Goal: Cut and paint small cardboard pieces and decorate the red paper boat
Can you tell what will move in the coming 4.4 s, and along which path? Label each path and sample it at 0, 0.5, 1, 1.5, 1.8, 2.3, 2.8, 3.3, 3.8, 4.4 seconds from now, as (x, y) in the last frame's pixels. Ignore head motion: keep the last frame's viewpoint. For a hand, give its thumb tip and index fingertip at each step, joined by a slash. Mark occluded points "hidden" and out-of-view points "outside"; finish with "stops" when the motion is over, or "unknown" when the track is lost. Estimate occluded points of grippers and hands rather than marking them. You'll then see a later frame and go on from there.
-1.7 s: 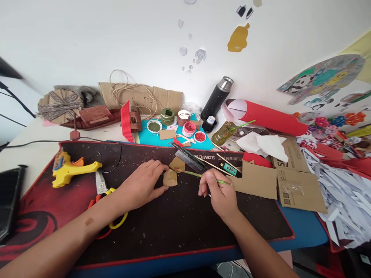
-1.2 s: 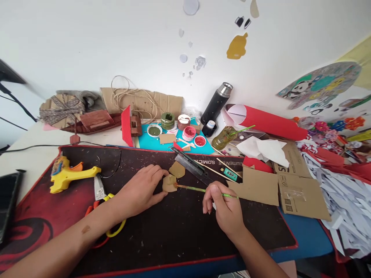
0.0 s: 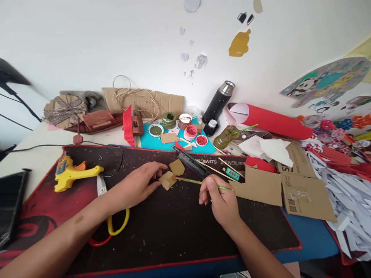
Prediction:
green-handled paintbrush: (201, 183) (203, 186) (197, 187) (196, 186) (199, 189) (197, 186) (196, 184) (195, 187) (196, 183) (194, 189)
small pentagonal cardboard piece: (168, 180) (166, 180) (163, 185) stops
left hand: (162, 182)/(167, 171) (164, 187)/(163, 177) (156, 191)/(160, 181) (155, 190)/(160, 181) (156, 191)/(160, 181) (155, 191)/(160, 181) (155, 191)/(160, 181) (155, 191)/(160, 181) (154, 188)/(163, 178) (152, 187)/(164, 179)
right hand: (208, 177)/(202, 193) (209, 180)/(202, 196) (202, 182)/(196, 198) (203, 179)/(197, 196) (206, 182)/(201, 200) (205, 179)/(200, 196) (201, 177)/(197, 194) (200, 179)/(197, 196) (199, 175)/(195, 192) (199, 182)/(195, 200)

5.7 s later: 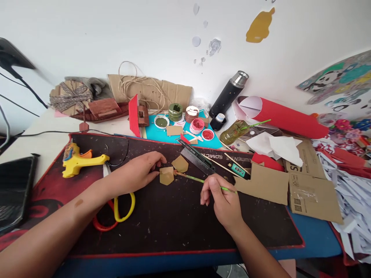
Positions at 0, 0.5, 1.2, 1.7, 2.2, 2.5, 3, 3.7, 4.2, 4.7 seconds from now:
green-handled paintbrush: (203, 181) (208, 184) (203, 186) (220, 114) (188, 100) (189, 101) (190, 101) (215, 109) (207, 174) (199, 175)
left hand: (158, 171)/(165, 165) (158, 184)/(166, 167) (157, 181)/(164, 172) (155, 182)/(165, 171) (154, 183)/(166, 170) (154, 183)/(166, 171) (155, 183)/(166, 170) (156, 181)/(165, 171) (161, 179)/(165, 169) (161, 178)/(165, 169)
right hand: (210, 176)/(204, 193) (215, 178)/(207, 195) (209, 178)/(204, 197) (206, 100)/(200, 121) (182, 90)/(182, 108) (181, 89)/(182, 107) (180, 92)/(181, 109) (214, 91)/(205, 113) (219, 161)/(211, 177) (207, 167)/(200, 181)

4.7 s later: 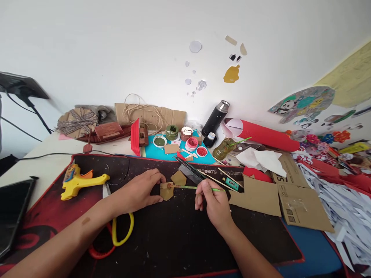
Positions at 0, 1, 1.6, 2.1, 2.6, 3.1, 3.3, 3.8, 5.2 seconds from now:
green-handled paintbrush: (197, 188) (197, 188) (200, 190) (198, 187) (190, 195) (189, 193) (196, 192) (195, 192) (199, 197)
right hand: (203, 179)/(198, 194) (202, 181)/(197, 196) (206, 184)/(201, 200) (205, 179)/(199, 194) (195, 189)/(190, 206) (194, 188)/(190, 204) (200, 187)/(196, 202) (198, 186)/(194, 202) (204, 189)/(200, 207)

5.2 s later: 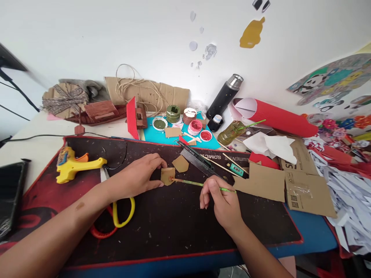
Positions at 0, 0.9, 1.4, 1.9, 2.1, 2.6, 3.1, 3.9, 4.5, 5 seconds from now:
green-handled paintbrush: (202, 185) (203, 185) (205, 175) (205, 178) (204, 179) (204, 182) (199, 178) (195, 171) (198, 173) (201, 182)
left hand: (161, 181)/(164, 171) (162, 180)/(164, 171) (163, 180)/(165, 171) (159, 176)/(168, 165) (157, 169)/(166, 161) (162, 178)/(164, 167) stops
right hand: (208, 177)/(203, 194) (211, 176)/(207, 194) (214, 166)/(207, 182) (212, 170)/(207, 187) (213, 172)/(207, 189) (214, 174)/(207, 190) (205, 171)/(199, 186) (202, 165)/(196, 180) (205, 167)/(199, 183) (207, 176)/(202, 195)

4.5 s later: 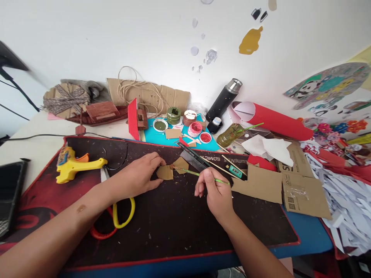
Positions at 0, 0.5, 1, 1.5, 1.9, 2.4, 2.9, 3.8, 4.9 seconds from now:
green-handled paintbrush: (198, 175) (201, 184) (198, 183) (202, 183) (199, 174) (197, 169) (202, 181) (202, 180) (193, 177)
right hand: (205, 168)/(199, 184) (207, 177)/(202, 196) (205, 176)/(200, 193) (210, 175)/(204, 191) (206, 167)/(200, 182) (203, 164)/(196, 177) (210, 176)/(203, 193) (209, 173)/(203, 190) (200, 170)/(194, 186)

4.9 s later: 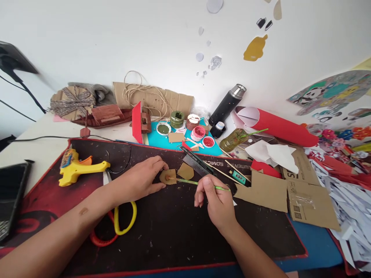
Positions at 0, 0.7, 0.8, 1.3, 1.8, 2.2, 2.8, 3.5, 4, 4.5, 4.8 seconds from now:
green-handled paintbrush: (197, 183) (207, 187) (209, 187) (210, 185) (201, 175) (201, 176) (220, 188) (220, 203) stops
small pentagonal cardboard piece: (168, 177) (168, 177) (168, 177) (168, 177) (168, 178) (168, 177) (168, 177) (168, 172) (167, 160) stops
left hand: (163, 183)/(166, 173) (164, 182)/(167, 172) (164, 182)/(167, 172) (164, 182)/(166, 172) (162, 183)/(167, 173) (162, 183)/(166, 172) (163, 182)/(168, 171) (162, 177)/(167, 166) (163, 160)/(167, 147) (171, 167)/(168, 145) (169, 166)/(171, 146)
right hand: (204, 176)/(198, 193) (215, 180)/(208, 197) (217, 179)/(210, 197) (219, 176)/(212, 193) (211, 169)/(201, 183) (210, 168)/(200, 182) (244, 181)/(228, 194) (242, 194)/(226, 205) (246, 195)/(226, 206) (239, 193)/(225, 206) (238, 193)/(224, 206)

